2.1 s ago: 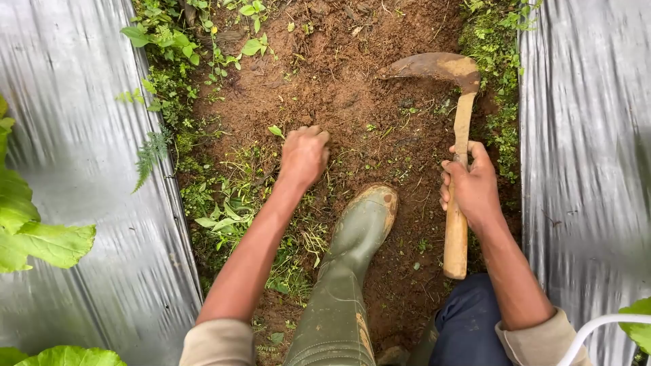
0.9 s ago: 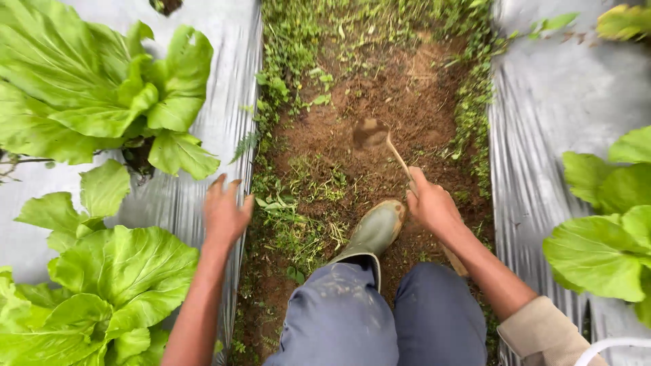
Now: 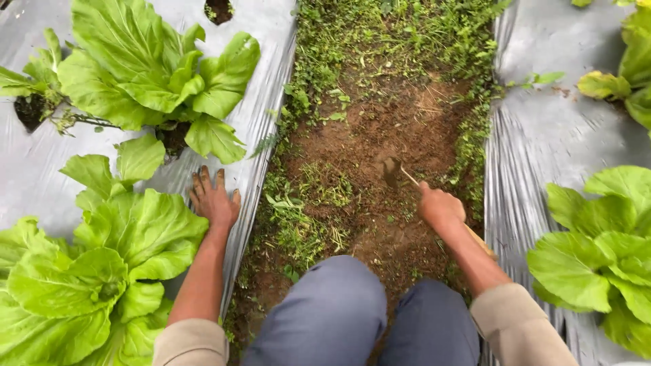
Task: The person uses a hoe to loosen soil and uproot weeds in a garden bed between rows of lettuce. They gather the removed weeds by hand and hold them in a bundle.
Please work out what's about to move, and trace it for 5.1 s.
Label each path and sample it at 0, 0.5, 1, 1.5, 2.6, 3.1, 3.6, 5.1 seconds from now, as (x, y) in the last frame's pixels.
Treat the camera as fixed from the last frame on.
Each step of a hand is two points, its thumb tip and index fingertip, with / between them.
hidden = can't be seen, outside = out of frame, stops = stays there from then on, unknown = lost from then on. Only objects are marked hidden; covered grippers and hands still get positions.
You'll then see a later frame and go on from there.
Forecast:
hoe with wooden handle and curved blade: (415, 182) (411, 161) (430, 60) (424, 83) (400, 107) (411, 92) (417, 99) (403, 88)
left hand: (235, 192)/(219, 171) (227, 172)/(212, 157) (235, 189)/(210, 182) (249, 168)/(221, 164) (342, 121)/(338, 122) (331, 108)/(327, 112) (349, 112)/(352, 107) (340, 115)/(339, 121)
right hand: (430, 205)/(423, 191) (428, 176)/(422, 167) (444, 77)/(449, 79) (419, 94)/(418, 95) (402, 115)/(400, 118) (407, 107)/(406, 104) (415, 113)/(414, 111) (401, 103)/(399, 100)

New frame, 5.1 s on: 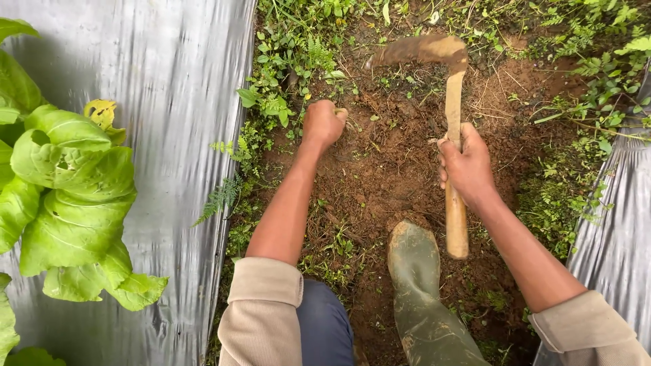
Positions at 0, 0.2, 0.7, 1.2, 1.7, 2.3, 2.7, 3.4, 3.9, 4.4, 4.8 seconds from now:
hoe with wooden handle and curved blade: (454, 114) (447, 116) (445, 126) (437, 146) (440, 132) (367, 64) (392, 34) (396, 78) (404, 48) (368, 71) (381, 86)
bunch of uprooted green weeds: (302, 56) (302, 56) (302, 56) (302, 56) (286, 33) (282, 45) (278, 56) (279, 57) (278, 66) (289, 101) (273, 97)
left hand: (340, 117)/(338, 127) (343, 134)/(343, 143) (339, 151)/(320, 125) (333, 90)/(356, 48) (287, 62)/(275, 50) (292, 71)/(281, 73) (291, 76)/(279, 80) (286, 99)/(287, 52) (282, 86)/(273, 90) (301, 119)/(297, 115) (282, 107)/(257, 76)
right hand: (445, 146)/(442, 134) (440, 147)/(438, 136) (438, 154)/(435, 145) (434, 167)/(430, 164) (439, 157)/(433, 146) (367, 96)/(363, 89) (373, 84)/(373, 68) (392, 113)/(391, 99) (393, 86)/(393, 74) (364, 114)/(360, 107) (377, 123)/(375, 115)

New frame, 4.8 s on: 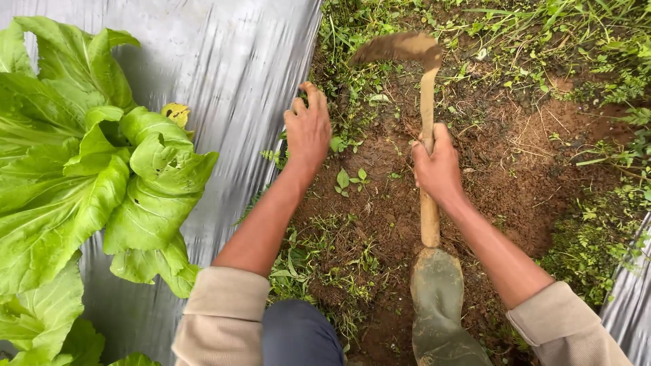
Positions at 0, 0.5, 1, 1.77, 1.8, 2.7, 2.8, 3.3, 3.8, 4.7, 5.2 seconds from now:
hoe with wooden handle and curved blade: (427, 114) (425, 123) (465, 91) (435, 118) (427, 134) (427, 155) (439, 141) (424, 201) (447, 157) (432, 121) (416, 124)
bunch of uprooted green weeds: (325, 114) (323, 108) (340, 109) (346, 109) (346, 109) (346, 126) (346, 133) (350, 169) (351, 188) (305, 116) (306, 124)
left hand: (327, 123)/(309, 93) (324, 125)/(314, 120) (355, 128)/(342, 112) (356, 134)/(349, 116) (355, 134)/(349, 120) (356, 138)/(349, 131) (355, 145)/(346, 136) (349, 180)/(350, 154) (367, 207)/(355, 190) (319, 136)/(316, 126) (315, 143)/(309, 129)
right hand: (419, 147)/(418, 140) (415, 150)/(414, 143) (443, 122)/(442, 112) (427, 147)/(426, 141) (423, 155)/(420, 150) (427, 177)/(424, 173) (432, 168)/(430, 164) (434, 229)/(433, 220) (449, 184)/(446, 175) (428, 148)/(426, 139) (405, 154)/(407, 146)

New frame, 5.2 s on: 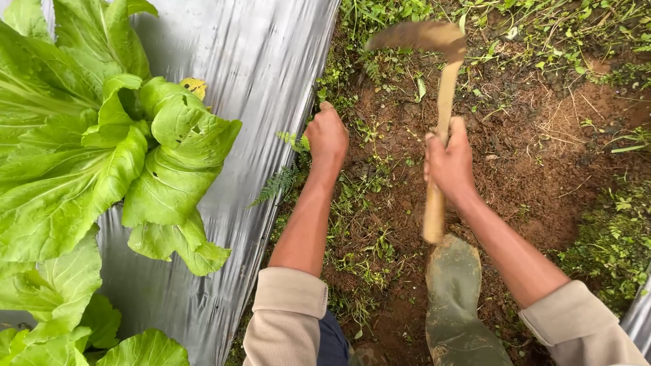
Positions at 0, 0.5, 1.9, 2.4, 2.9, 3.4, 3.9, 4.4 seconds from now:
hoe with wooden handle and curved blade: (445, 106) (446, 114) (454, 106) (441, 116) (406, 145) (422, 137) (460, 132) (431, 154)
bunch of uprooted green weeds: (325, 106) (336, 123) (342, 129) (337, 131) (343, 137) (358, 147) (391, 179) (375, 176)
left hand: (333, 127)/(327, 112) (340, 134)/(327, 128) (346, 134)/(339, 131) (342, 142)/(338, 133) (350, 150)/(346, 142) (360, 160)/(357, 152) (390, 190)/(389, 196) (367, 143)/(346, 137)
right hand: (431, 138)/(433, 130) (431, 149)/(432, 139) (435, 140)/(436, 132) (434, 155)/(433, 148) (422, 169)/(417, 159) (429, 168)/(427, 163) (449, 159)/(449, 152) (430, 178)/(427, 172)

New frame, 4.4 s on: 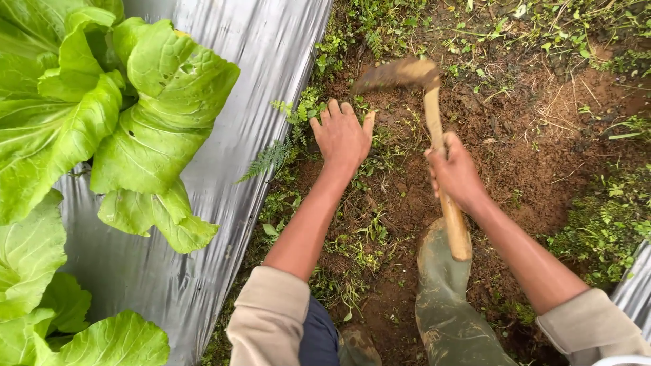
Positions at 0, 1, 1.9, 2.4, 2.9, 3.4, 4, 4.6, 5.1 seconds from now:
hoe with wooden handle and curved blade: (435, 130) (432, 129) (441, 153) (429, 187) (467, 168) (438, 209) (483, 165) (518, 143) (538, 136)
bunch of uprooted green weeds: (374, 153) (370, 151) (354, 181) (365, 181) (377, 194) (379, 192) (379, 189) stops
left hand: (368, 116)/(346, 109) (361, 131)/(343, 128) (340, 181)/(333, 182) (355, 181)/(361, 152) (371, 194)/(366, 179) (393, 201)/(390, 176) (388, 190)/(387, 165) (384, 197)/(381, 176) (381, 198)/(379, 178)
right hand: (433, 155)/(429, 149) (433, 151)/(430, 147) (451, 178)/(446, 168) (439, 208)/(436, 203) (465, 187)/(463, 184) (447, 228)/(449, 209) (483, 185)/(476, 183) (502, 168)/(501, 160) (518, 157)/(518, 152)

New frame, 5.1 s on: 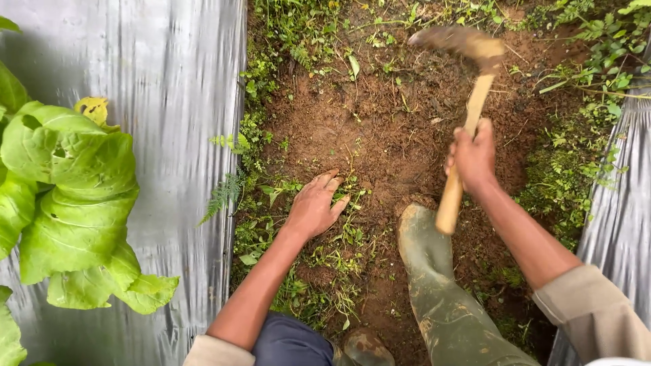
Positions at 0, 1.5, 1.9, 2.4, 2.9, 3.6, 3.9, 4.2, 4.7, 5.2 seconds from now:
hoe with wooden handle and curved blade: (474, 107) (449, 127) (436, 153) (461, 147) (438, 172) (412, 200) (465, 134) (492, 106) (506, 117) (486, 95)
bunch of uprooted green weeds: (346, 191) (346, 191) (346, 191) (346, 191) (346, 191) (349, 198) (344, 199) (342, 215) stops
left hand: (346, 202)/(341, 183) (344, 202)/(339, 182) (344, 199)/(339, 181) (343, 199)/(341, 181) (343, 197)/(341, 181) (372, 193)/(371, 162) (368, 198)/(364, 177) (397, 121)/(384, 113) (389, 97)/(383, 94) (349, 119)/(343, 116)
right hand: (461, 131)/(461, 126) (444, 152)/(444, 146) (434, 179)/(433, 174) (457, 172)/(457, 165) (442, 192)/(438, 188) (423, 223)/(418, 216) (466, 157)/(459, 151) (479, 129)/(478, 125) (498, 141)/(495, 135) (477, 119)/(477, 113)

